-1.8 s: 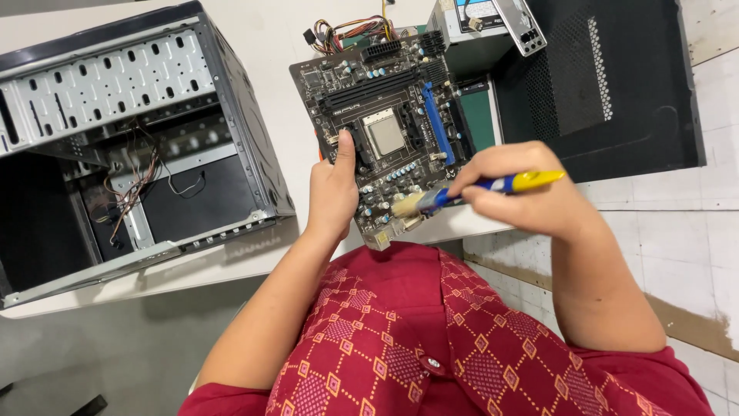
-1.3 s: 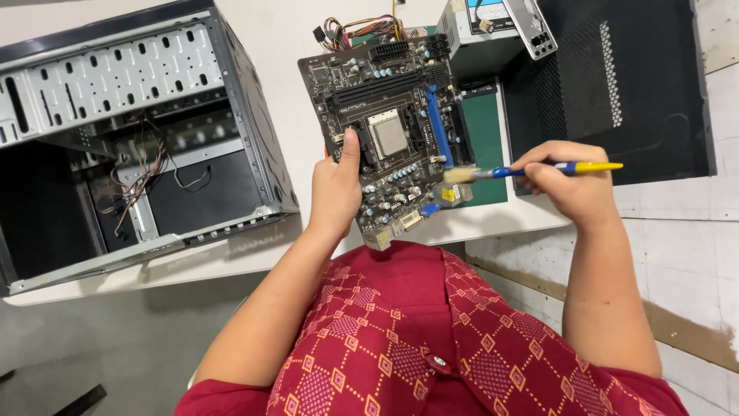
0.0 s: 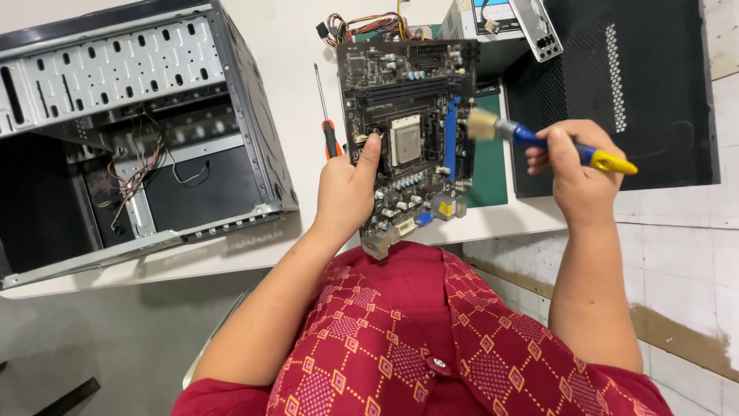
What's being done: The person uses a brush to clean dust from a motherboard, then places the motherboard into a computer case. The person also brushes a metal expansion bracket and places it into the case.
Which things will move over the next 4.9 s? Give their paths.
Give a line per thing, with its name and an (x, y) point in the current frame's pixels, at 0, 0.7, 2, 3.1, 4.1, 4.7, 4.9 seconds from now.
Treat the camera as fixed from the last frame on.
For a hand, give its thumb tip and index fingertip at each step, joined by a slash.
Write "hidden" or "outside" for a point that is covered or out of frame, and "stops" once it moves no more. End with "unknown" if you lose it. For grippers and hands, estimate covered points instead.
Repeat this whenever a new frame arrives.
black motherboard: (406, 139) (420, 146) (403, 137) (413, 152) (420, 159) (324, 176) (256, 166)
blue and yellow paintbrush: (548, 143) (541, 179) (490, 175) (540, 104) (557, 94) (460, 169) (446, 166)
left hand: (375, 139)/(349, 190) (386, 144)/(361, 190) (360, 136)/(367, 187) (381, 152)/(364, 200) (381, 158)/(366, 206) (262, 206)/(295, 244) (190, 212)/(230, 239)
right hand: (555, 126)/(542, 136) (534, 159)/(524, 180) (497, 159)/(477, 171) (559, 73)/(537, 94) (580, 71)/(560, 87) (471, 184)/(454, 173) (471, 177)/(443, 161)

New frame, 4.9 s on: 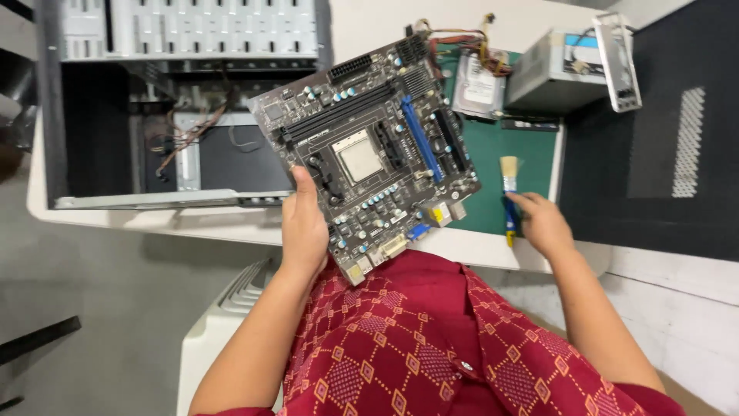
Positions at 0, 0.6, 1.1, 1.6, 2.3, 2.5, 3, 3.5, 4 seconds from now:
black motherboard: (364, 154) outside outside (64, 101) (238, 126) (253, 126) (261, 136) (266, 146) (268, 156)
blue and yellow paintbrush: (509, 200) (530, 207) stops
bundle of thin case wires: (191, 133) (261, 99) (254, 129) (349, 97) (350, 87) (341, 92) (327, 94) (325, 115) (325, 115)
left hand: (293, 181)/(317, 215) outside outside (9, 96)/(37, 130) (197, 99)/(194, 128) (215, 97)/(215, 126) (235, 113)/(225, 136) (251, 142)/(227, 162) (256, 167)/(224, 177)
right hand: (530, 217)/(507, 194) (270, 103)/(253, 87) (225, 119)/(252, 116) (345, 106)/(347, 110) (341, 102)/(350, 104) (342, 104)/(337, 93) (336, 109)/(334, 95) (319, 162)/(344, 165) (325, 168)/(338, 178)

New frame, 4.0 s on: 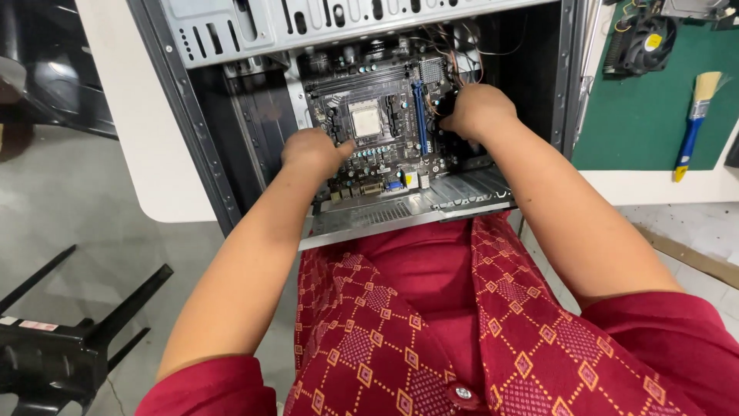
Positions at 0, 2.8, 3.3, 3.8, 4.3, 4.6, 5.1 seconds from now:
black motherboard: (375, 129) (396, 127) stops
blue and yellow paintbrush: (694, 125) (694, 125) (694, 125) (694, 125) (676, 134) (677, 225) (723, 221)
metal I/O shield bracket: hidden hidden (542, 106) (532, 147) (561, 139) (567, 137) (579, 133)
left hand: (357, 142)/(315, 158) (427, 119)/(403, 138) (690, 151)/(631, 106) (643, 169)/(618, 152) (698, 168)/(677, 157) (700, 164)/(644, 157) (693, 157)/(642, 160)
right hand: (445, 130)/(464, 140) outside (642, 205)/(661, 186) (630, 146)/(644, 110) (672, 118)/(685, 93) (655, 223)/(620, 198) (699, 202)/(665, 176)

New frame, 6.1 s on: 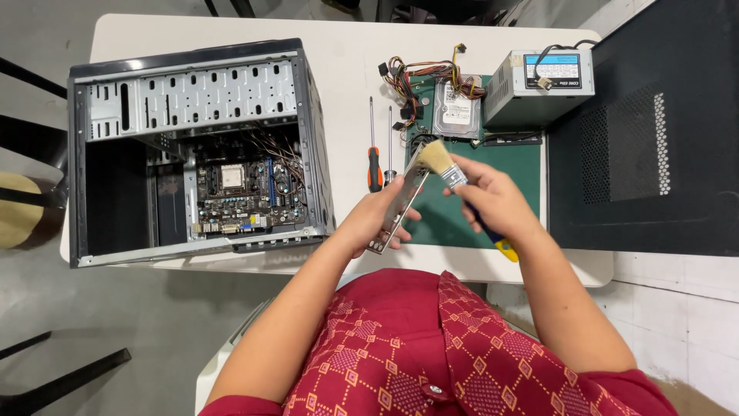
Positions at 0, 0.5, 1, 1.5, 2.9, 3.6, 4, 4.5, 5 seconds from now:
blue and yellow paintbrush: (471, 200) (474, 199) (451, 222) (441, 253) (460, 235) (475, 199) (453, 229) (495, 191) (462, 191)
metal I/O shield bracket: (400, 201) (396, 191) (398, 196) (403, 178) (410, 163) (415, 199) (408, 191) (395, 186) (276, 166)
left hand: (403, 176)/(414, 203) (394, 169)/(413, 190) (390, 193)/(396, 180) (387, 169)/(399, 159) (392, 172)/(401, 166) (402, 197)/(410, 195) (396, 190)/(404, 182) (376, 195)/(386, 188) (267, 169)/(258, 151)
right hand: (457, 190)/(445, 157) (463, 189)/(455, 155) (434, 211)/(421, 186) (420, 244)/(401, 215) (441, 230)/(424, 202) (466, 189)/(461, 156) (439, 222)/(433, 193) (492, 196)/(494, 174) (315, 170)/(310, 166)

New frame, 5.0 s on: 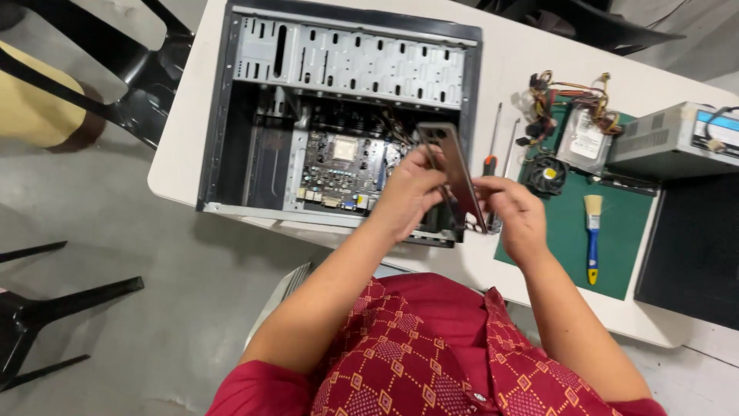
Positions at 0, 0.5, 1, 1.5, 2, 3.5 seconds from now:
metal I/O shield bracket: (453, 176) (357, 165) (350, 199) (347, 208) (343, 219) (337, 224)
left hand: (450, 177)/(448, 157) (329, 162)/(319, 136) (326, 192)/(336, 192) (321, 196)/(322, 201) (315, 202)/(313, 206) (315, 233)/(309, 226)
right hand: (494, 193)/(478, 183) (384, 191)/(384, 184) (374, 209)/(375, 207) (365, 214)/(371, 215) (366, 226)/(370, 223) (369, 235)/(365, 235)

